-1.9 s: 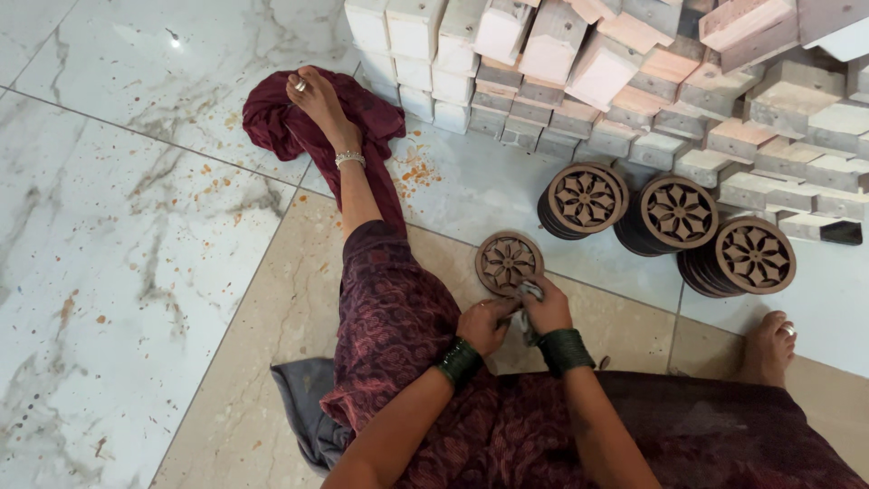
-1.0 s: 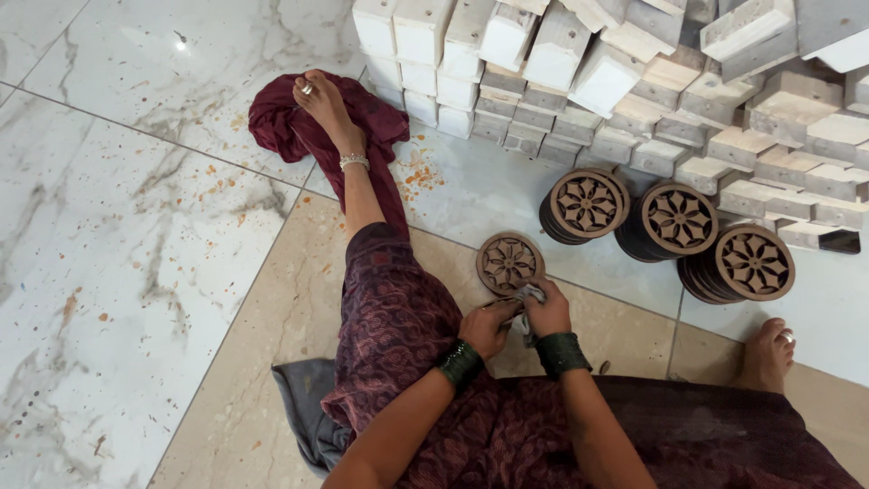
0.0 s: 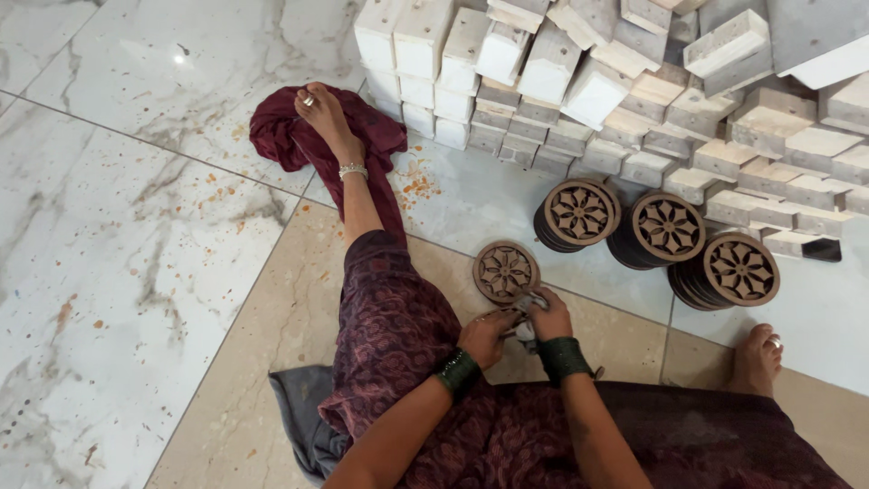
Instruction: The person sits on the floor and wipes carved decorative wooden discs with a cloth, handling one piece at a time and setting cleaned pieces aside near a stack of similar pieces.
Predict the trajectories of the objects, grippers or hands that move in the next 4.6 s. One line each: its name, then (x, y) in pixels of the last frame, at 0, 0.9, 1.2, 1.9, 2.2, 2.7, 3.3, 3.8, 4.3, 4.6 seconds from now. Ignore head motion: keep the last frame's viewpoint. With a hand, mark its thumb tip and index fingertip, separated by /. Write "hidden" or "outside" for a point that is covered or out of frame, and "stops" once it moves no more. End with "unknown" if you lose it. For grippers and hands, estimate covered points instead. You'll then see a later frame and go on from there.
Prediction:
grey wiping cloth: (528, 319) (511, 314) (524, 314) stops

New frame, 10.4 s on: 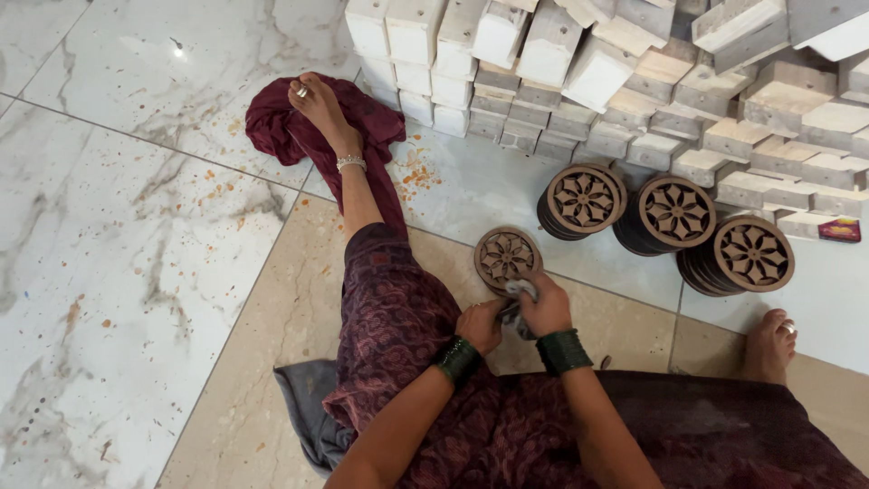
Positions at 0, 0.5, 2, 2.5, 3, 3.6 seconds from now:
grey wiping cloth: (517, 303) (533, 301) (515, 300) (535, 300) (532, 301) (527, 300)
right hand: (521, 290)/(520, 273) (544, 284)/(538, 271) (523, 288)/(523, 270) (544, 285)/(541, 273) (542, 283)/(540, 271) (536, 285)/(533, 269)

